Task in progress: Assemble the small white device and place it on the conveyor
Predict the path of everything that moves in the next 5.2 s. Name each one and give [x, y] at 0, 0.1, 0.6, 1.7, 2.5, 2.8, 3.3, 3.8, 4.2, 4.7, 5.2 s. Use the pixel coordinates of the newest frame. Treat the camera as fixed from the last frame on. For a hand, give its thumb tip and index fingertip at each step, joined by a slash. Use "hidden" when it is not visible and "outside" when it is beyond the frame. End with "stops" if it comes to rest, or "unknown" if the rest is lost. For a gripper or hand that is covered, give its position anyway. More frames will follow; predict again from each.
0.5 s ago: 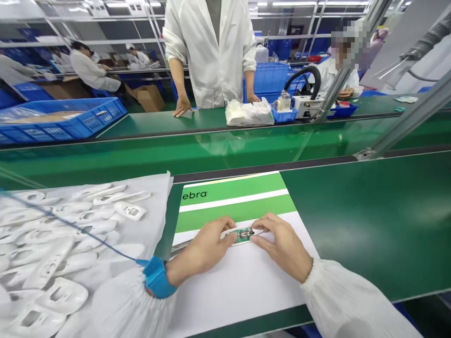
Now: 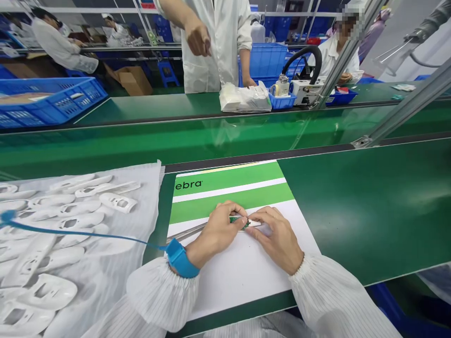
white plastic cover with display window: [118, 202] [118, 202] [118, 202] [243, 221] [240, 222] [241, 222] [240, 222] [242, 222] [241, 221] [241, 222] [240, 224]
left hand: [247, 218]/[248, 219] [245, 219]/[249, 219] [244, 224]/[244, 219] [241, 226]/[241, 223] [242, 229]/[244, 217] [242, 230]/[245, 217] [239, 228]/[245, 216] [248, 232]/[248, 218] [244, 229]/[245, 221] [250, 230]/[248, 216] [244, 235]/[245, 219]
right hand: [250, 228]/[249, 221] [251, 227]/[249, 220] [250, 235]/[251, 225] [257, 226]/[253, 220] [258, 223]/[254, 220] [259, 223]/[254, 221] [259, 225]/[255, 222] [246, 226]/[242, 213] [246, 228]/[242, 218] [244, 229]/[242, 216] [246, 230]/[240, 220]

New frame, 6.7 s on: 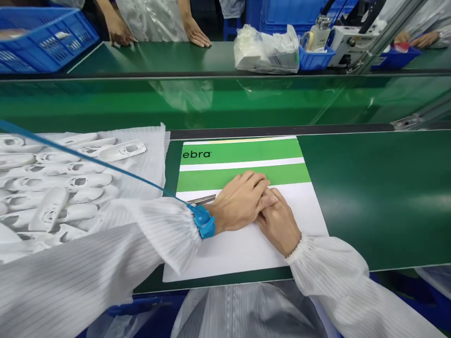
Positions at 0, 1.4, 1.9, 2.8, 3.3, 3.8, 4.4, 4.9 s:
left hand: [272, 200]/[269, 189] [230, 204]/[236, 193] [230, 203]/[235, 192] [258, 182]/[252, 187] [254, 177]/[247, 185] [233, 211]/[242, 198] [233, 205]/[241, 197] [236, 203]/[239, 193]
right hand: [251, 203]/[248, 203] [252, 198]/[245, 191] [243, 203]/[243, 191] [242, 205]/[242, 197] [241, 207]/[241, 199] [249, 204]/[243, 196] [248, 198]/[244, 196] [240, 208]/[242, 197]

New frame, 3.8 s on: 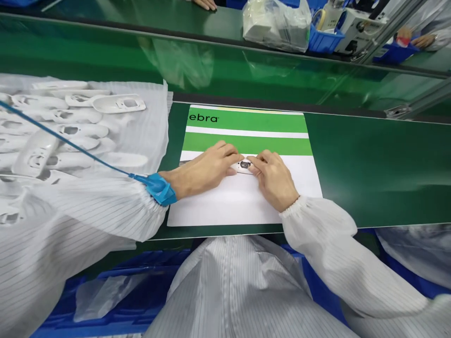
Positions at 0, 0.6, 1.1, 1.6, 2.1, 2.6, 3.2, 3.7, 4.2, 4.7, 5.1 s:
white device body with green circuit board: [242, 167] [243, 165] [240, 161] [250, 171] [253, 171] [250, 166] [246, 160] [245, 162] [245, 174] [241, 161] [242, 160]
white plastic cover with display window: [242, 165] [243, 162] [240, 160] [250, 168] [253, 169] [250, 164] [246, 157] [245, 160] [246, 171] [241, 158] [242, 158]
left hand: [236, 170]/[244, 161] [236, 166]/[243, 162] [239, 165]/[241, 158] [252, 169]/[253, 169] [252, 174]/[251, 163] [242, 173]/[245, 172] [245, 158]/[242, 163] [244, 162]/[240, 158] [243, 172]/[244, 171] [246, 166]/[243, 160] [246, 122]/[248, 133]
right hand: [251, 165]/[245, 160] [251, 160]/[247, 160] [243, 167]/[244, 160] [270, 163]/[256, 161] [257, 138]/[250, 147] [236, 146]/[239, 159] [266, 155]/[257, 155] [261, 161]/[256, 157] [258, 182]/[263, 174] [241, 127]/[245, 150] [252, 125]/[248, 145]

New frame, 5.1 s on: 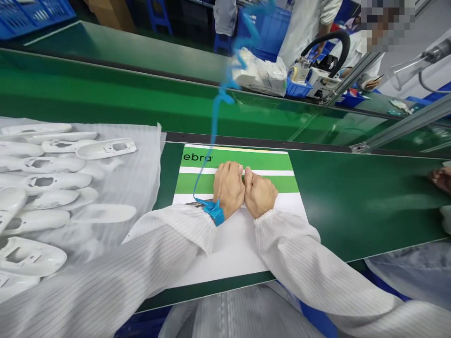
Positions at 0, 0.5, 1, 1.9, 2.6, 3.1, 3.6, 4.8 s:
white device body with green circuit board: [241, 203] [243, 200] [257, 221] [271, 232] [283, 230] [275, 193] [234, 81] [245, 102]
white plastic cover with display window: [241, 201] [243, 199] [257, 219] [270, 231] [283, 229] [276, 191] [234, 79] [245, 100]
left hand: [242, 167]/[243, 175] [239, 167]/[239, 175] [259, 227]/[253, 220] [264, 237]/[274, 236] [283, 233]/[293, 231] [266, 191]/[256, 188] [220, 89]/[200, 99] [221, 142]/[218, 143]
right hand: [247, 170]/[244, 184] [246, 176]/[243, 190] [262, 223]/[264, 215] [270, 223]/[268, 217] [266, 227]/[261, 222] [288, 194]/[281, 190] [275, 200]/[274, 198] [278, 203]/[273, 204]

